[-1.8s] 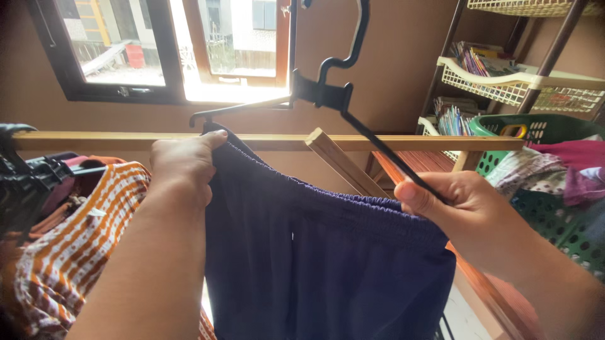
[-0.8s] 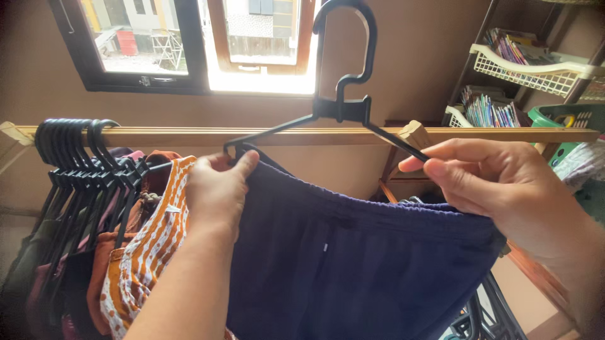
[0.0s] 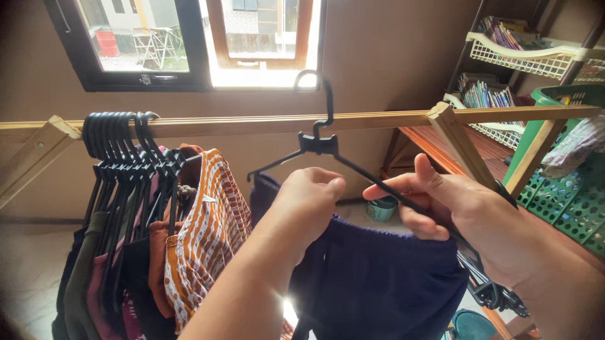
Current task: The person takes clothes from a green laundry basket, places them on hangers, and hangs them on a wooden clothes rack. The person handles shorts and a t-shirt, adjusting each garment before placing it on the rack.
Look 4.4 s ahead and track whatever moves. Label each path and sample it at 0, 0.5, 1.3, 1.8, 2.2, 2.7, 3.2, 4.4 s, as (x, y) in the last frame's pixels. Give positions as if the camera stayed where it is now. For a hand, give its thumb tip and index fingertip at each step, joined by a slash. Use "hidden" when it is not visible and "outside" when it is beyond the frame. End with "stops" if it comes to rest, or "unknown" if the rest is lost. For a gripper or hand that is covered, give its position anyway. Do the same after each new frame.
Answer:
navy blue shorts: (373, 279) (336, 300) (304, 298) (310, 285) (317, 279) (313, 281) (283, 226) (222, 259)
black plastic hanger: (319, 145) (310, 160) (285, 161) (292, 145) (302, 148) (302, 161) (301, 153) (190, 163)
bunch of clothes on black hangers: (165, 236) (165, 236) (165, 236) (165, 236) (165, 236) (165, 236) (165, 236) (155, 222)
left hand: (342, 186)/(332, 180) (325, 166)/(344, 184) (289, 165)/(304, 170) (297, 145)/(311, 152) (305, 148)/(320, 153) (307, 173)/(319, 184) (230, 196)/(231, 189) (206, 239)/(181, 198)
right hand: (424, 156)/(380, 194) (401, 332)/(337, 221) (321, 257)/(299, 215) (316, 270)/(302, 207) (324, 250)/(309, 199) (321, 274)/(315, 243) (313, 218)/(333, 189) (190, 221)/(205, 170)

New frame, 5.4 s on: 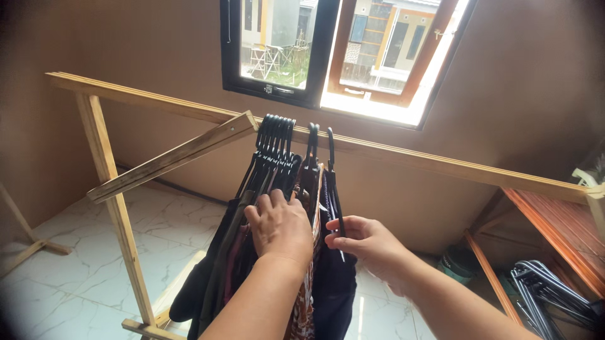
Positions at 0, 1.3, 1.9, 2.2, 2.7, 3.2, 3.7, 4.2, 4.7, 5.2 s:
navy blue shorts: (336, 279) (321, 251) stops
black plastic hanger: (332, 179) (319, 164) stops
bunch of clothes on black hangers: (284, 222) (292, 227) (281, 202) stops
left hand: (295, 220)/(291, 208) (274, 206)/(270, 169) (327, 179)/(305, 157) (397, 231)/(382, 195) (548, 280)/(555, 278) outside outside outside outside outside
right hand: (330, 238)/(326, 227) (311, 216)/(319, 184) (378, 234)/(376, 225) (438, 276)/(425, 273) outside/(604, 289) outside outside outside outside outside

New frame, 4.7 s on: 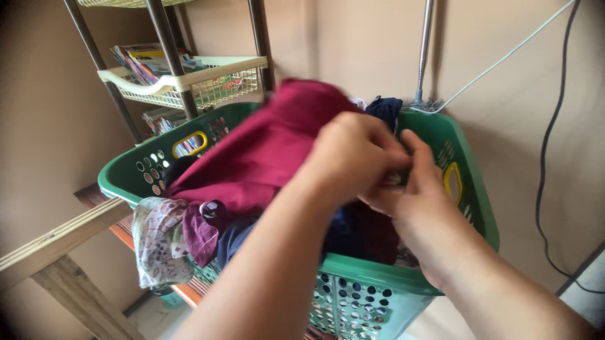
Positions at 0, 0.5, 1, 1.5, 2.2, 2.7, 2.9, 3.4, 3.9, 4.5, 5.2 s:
maroon shorts with white stitching: (269, 146) (332, 142) (300, 179) (342, 197) (245, 140) (236, 112) (173, 128) outside outside outside outside
left hand: (395, 160)/(390, 152) (286, 123)/(257, 99) (432, 233)/(404, 232) (385, 171)/(361, 133) (339, 118)/(342, 108) (219, 89)/(218, 86) (82, 20)/(118, 25) outside unknown
right hand: (366, 192)/(406, 141) (355, 193)/(374, 154) (403, 147)/(372, 162) (400, 200)/(384, 159) (373, 178)/(363, 133) (357, 203)/(365, 141) (295, 240)/(309, 151) outside unknown

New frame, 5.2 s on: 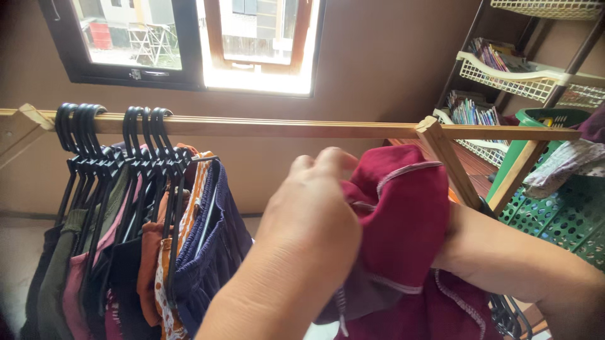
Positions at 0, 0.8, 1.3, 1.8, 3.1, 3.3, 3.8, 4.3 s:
maroon shorts with white stitching: (402, 236) (371, 249) (384, 214) (414, 204) (364, 228) (365, 232) (443, 301) (581, 304)
left hand: (327, 206)/(339, 172) (282, 146)/(249, 139) (297, 100)/(283, 99) (375, 67)/(371, 55) (320, 130)/(313, 115) (303, 151)/(293, 151) (412, 247)/(394, 242) (485, 255)/(475, 261)
right hand: (394, 254)/(378, 218) (442, 179)/(431, 180) (480, 178)/(472, 177) (474, 195)/(459, 194) (469, 185)/(445, 175) (470, 164)/(451, 168) (444, 231)/(430, 228) (573, 236)/(545, 230)

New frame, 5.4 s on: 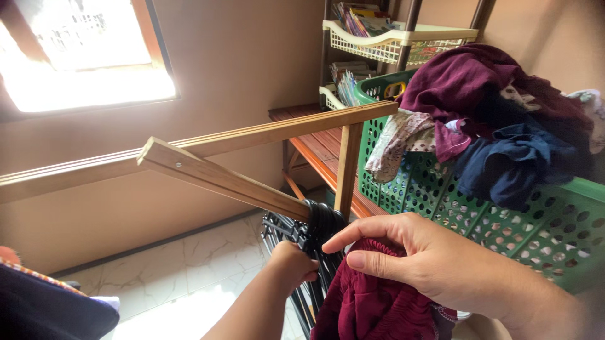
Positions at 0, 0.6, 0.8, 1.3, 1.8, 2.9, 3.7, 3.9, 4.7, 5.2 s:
maroon shorts with white stitching: (378, 297) (369, 304) (355, 301) outside outside (137, 300) (177, 300) (168, 305) (116, 317) (186, 293)
black plastic hanger: (307, 241) (303, 235) (284, 226) (252, 214) (79, 294) (119, 297) (48, 242) (29, 266) outside outside
left hand: (320, 263)/(314, 260) (305, 252)/(297, 245) (292, 243)/(279, 238) (251, 224)/(249, 217) (63, 269)/(109, 294) (137, 330)/(118, 328) (42, 280)/(58, 283) (25, 299)/(33, 293) outside outside
right hand: (350, 264)/(334, 258) (340, 265)/(321, 264) (328, 267)/(312, 260) (197, 306)/(203, 315) (32, 314)/(36, 307) outside (287, 214)/(278, 188) (284, 230)/(281, 194) (256, 234)/(254, 192) (219, 243)/(229, 187)

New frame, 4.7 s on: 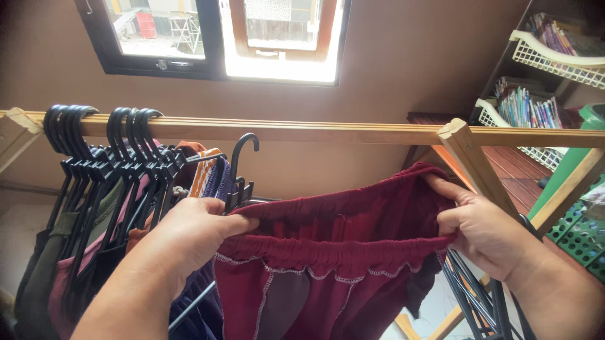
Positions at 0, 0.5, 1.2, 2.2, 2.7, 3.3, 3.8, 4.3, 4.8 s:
maroon shorts with white stitching: (331, 264) (372, 262) (416, 263) (421, 244) (387, 252) (359, 259) (322, 280) (310, 286) (349, 277)
black plastic hanger: (238, 195) (248, 174) (305, 139) (338, 186) (331, 154) (300, 146) (303, 203) (297, 171) (323, 156)
left hand: (255, 220)/(246, 224) (252, 192)/(248, 198) (287, 162)/(297, 170) (337, 211)/(339, 220) (316, 184)/(330, 193) (289, 157)/(276, 187) (289, 205)/(276, 216) (282, 179)/(267, 183) (310, 166)/(297, 176)
right hand: (448, 229)/(433, 188) (427, 227)/(423, 177) (454, 217)/(441, 176) (559, 163)/(518, 134) (496, 217)/(476, 159) (472, 200)/(448, 185) (433, 231)/(415, 210) (421, 222)/(410, 208) (469, 213)/(464, 196)

